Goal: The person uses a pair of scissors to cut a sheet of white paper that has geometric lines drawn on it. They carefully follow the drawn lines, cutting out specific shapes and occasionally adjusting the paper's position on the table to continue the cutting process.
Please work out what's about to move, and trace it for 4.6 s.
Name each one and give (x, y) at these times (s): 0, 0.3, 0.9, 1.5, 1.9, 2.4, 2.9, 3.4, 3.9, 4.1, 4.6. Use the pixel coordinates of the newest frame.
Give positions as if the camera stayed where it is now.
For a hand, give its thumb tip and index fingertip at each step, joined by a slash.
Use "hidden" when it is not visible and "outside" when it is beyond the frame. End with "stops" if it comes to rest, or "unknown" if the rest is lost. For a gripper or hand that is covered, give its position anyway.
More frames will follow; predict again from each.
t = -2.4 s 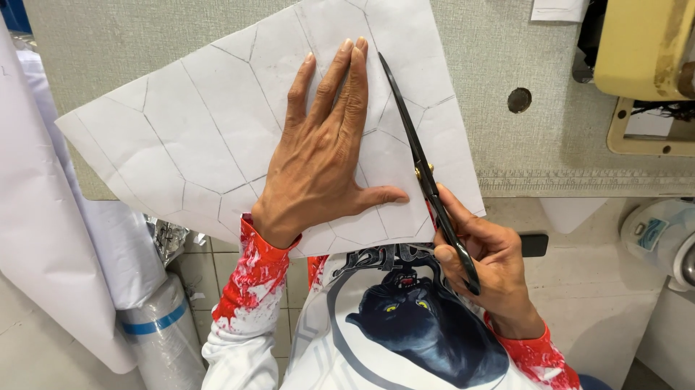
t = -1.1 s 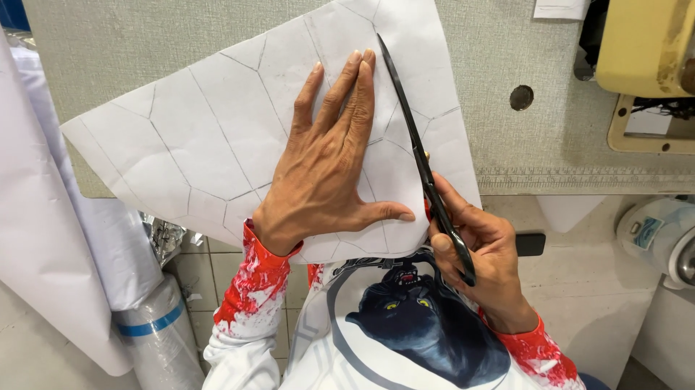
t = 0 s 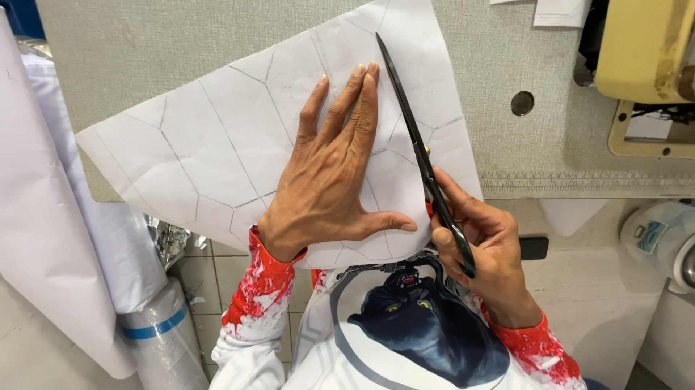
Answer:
black scissors: (421, 157) (418, 143) (420, 136) (562, 88) (565, 70) (589, 71) (602, 71) (620, 73) (615, 76) (583, 70) (508, 233)
large white paper sheet with geometric lines: (288, 146) (295, 148) (299, 158) (271, 148) (253, 48) (211, 60) (229, 63) (229, 63) (229, 63) (227, 63) (244, 78)
long white paper strip: hidden hidden hidden (465, 106) (465, 106) outside hidden outside outside stops
left hand: (425, 231)/(376, 83) (424, 239)/(374, 88) (420, 241)/(376, 90) (410, 150)/(421, 62) (420, 34)/outside outside outside outside outside (323, 13)/outside (355, 137)/(322, 26)
right hand: (434, 230)/(437, 171) (430, 219)/(432, 156) (435, 208)/(431, 145) (541, 180)/(572, 103) (541, 160)/(579, 96) (565, 156)/(602, 84) (572, 161)/(609, 89) (580, 172)/(624, 96) (576, 174)/(620, 97) (551, 164)/(594, 99) (546, 311)/(521, 232)

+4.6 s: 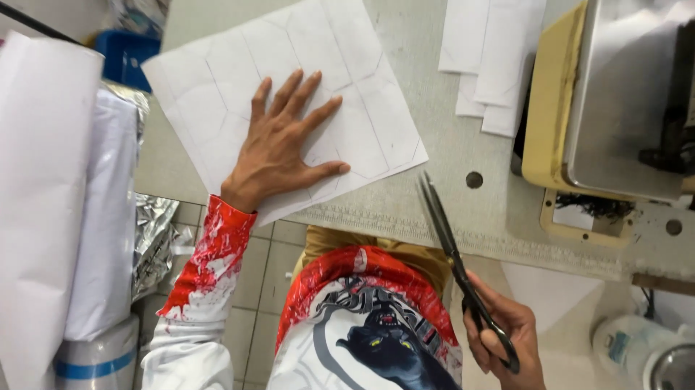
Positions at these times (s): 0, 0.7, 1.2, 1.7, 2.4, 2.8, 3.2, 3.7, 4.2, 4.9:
black scissors: (458, 266) (428, 256) (428, 258) (426, 256) (427, 258) (421, 248) (417, 240) (418, 241) (414, 234) (414, 233)
large white paper sheet with geometric lines: (288, 108) (288, 130) (287, 130) (292, 127) (292, 127) (292, 128) (290, 133) (291, 133) (293, 136) (292, 141)
left hand: (351, 170)/(341, 97) (359, 188)/(351, 116) (360, 187)/(351, 117) (362, 185)/(352, 116) (363, 186)/(353, 116) (363, 190)/(354, 121) (364, 194)/(355, 126) (363, 192)/(355, 127) (366, 201)/(358, 132) (366, 206)/(359, 139)
right hand: (482, 332)/(471, 272) (441, 321)/(440, 268) (436, 321)/(439, 269) (436, 321)/(439, 269) (437, 326)/(443, 272) (433, 314)/(435, 261) (427, 304)/(430, 252) (423, 307)/(433, 256) (421, 299)/(427, 248) (417, 299)/(427, 248)

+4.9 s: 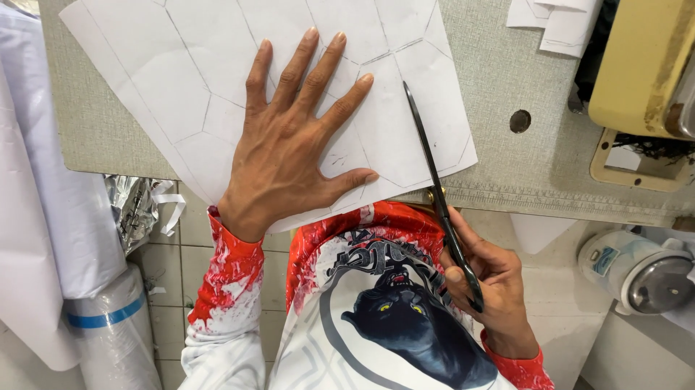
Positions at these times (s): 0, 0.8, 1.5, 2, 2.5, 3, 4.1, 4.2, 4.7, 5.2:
black scissors: (439, 195) (436, 186) (435, 183) (450, 227) (469, 249) (458, 245) (441, 217) stops
large white paper sheet with geometric lines: (280, 95) (283, 105) (287, 105) (290, 3) (302, 34) (324, 75) (324, 83) (323, 84) (330, 91) (330, 93)
left hand: (387, 175)/(373, 78) (388, 187)/(379, 89) (389, 189)/(381, 93) (324, 129)/(367, 36) (347, 108)/(321, 67) (364, 129)/(344, 84) (362, 135)/(340, 85) (362, 134)/(340, 85) (357, 133)/(337, 85) (356, 133)/(338, 86)
right hand: (446, 274)/(454, 211) (445, 267)/(452, 204) (443, 266)/(451, 201) (460, 292)/(460, 229) (494, 325)/(481, 252) (501, 321)/(473, 248) (469, 296)/(454, 227) (462, 294)/(453, 226) (461, 297)/(457, 231) (460, 297)/(457, 231)

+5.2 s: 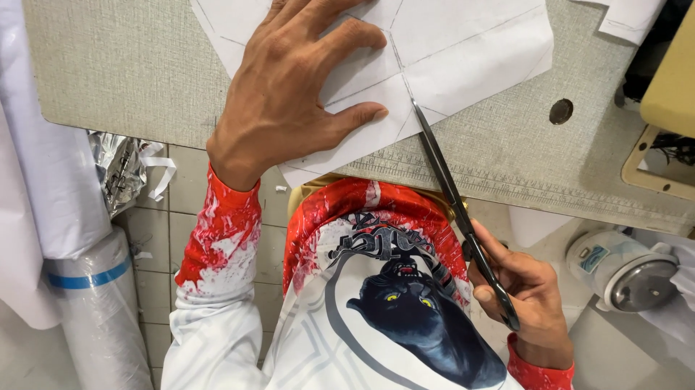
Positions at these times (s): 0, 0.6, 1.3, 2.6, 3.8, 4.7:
black scissors: (458, 210) (453, 206) (453, 200) (446, 189) (443, 174) (443, 165)
large white paper sheet with geometric lines: (364, 56) (371, 38) (360, 25) (341, 10) outside outside
right hand: (476, 293)/(477, 223) (476, 293)/(474, 222) (475, 288)/(472, 217) (467, 275)/(472, 213) (464, 262)/(464, 193) (464, 251)/(463, 180)

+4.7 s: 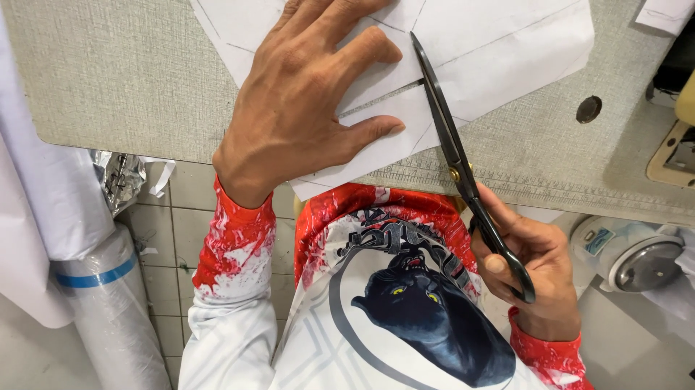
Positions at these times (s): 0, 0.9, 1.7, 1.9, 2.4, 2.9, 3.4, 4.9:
black scissors: (462, 173) (460, 173) (576, 206) (583, 191) (591, 183) (587, 171) (574, 168) (558, 169)
large white paper sheet with geometric lines: (382, 60) hidden hidden hidden hidden hidden outside (352, 12)
short white paper piece: (380, 144) (376, 143) (442, 121) (436, 161) (462, 187) outside outside outside
left hand: (403, 124)/(383, 64) (424, 122)/(393, 66) (487, 162)/(450, 83) (465, 196)/(461, 134) (472, 220)/(499, 199) outside outside (431, 27)/outside
right hand: (486, 263)/(483, 187) (482, 267)/(479, 188) (567, 282)/(587, 216) (575, 270)/(594, 202) (570, 254)/(594, 188) (563, 241)/(585, 176) (546, 232)/(577, 170) (516, 213)/(566, 168)

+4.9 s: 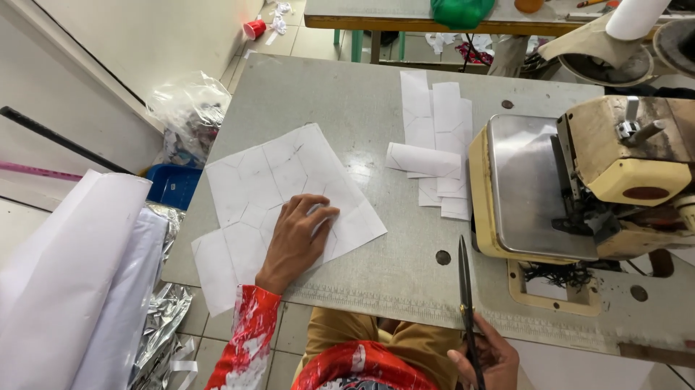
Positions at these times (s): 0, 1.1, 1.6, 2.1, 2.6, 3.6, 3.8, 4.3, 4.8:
black scissors: (467, 310) (463, 317) (467, 319) (443, 335) (438, 384) (422, 374) (415, 370) (422, 388) outside
large white paper sheet with geometric lines: (285, 211) (309, 221) (307, 231) (310, 219) (301, 222) (324, 235) (325, 232) (330, 230) (330, 230)
left hand: (332, 222)/(336, 211) (352, 237)/(355, 224) (358, 211)/(347, 207) (360, 231)/(348, 216) (356, 219)/(355, 215) (381, 221)/(381, 219) stops
right hand: (451, 351)/(475, 310) (439, 352)/(467, 312) (446, 349)/(470, 316) outside/(456, 341) outside outside/(439, 385) outside/(427, 380) outside outside

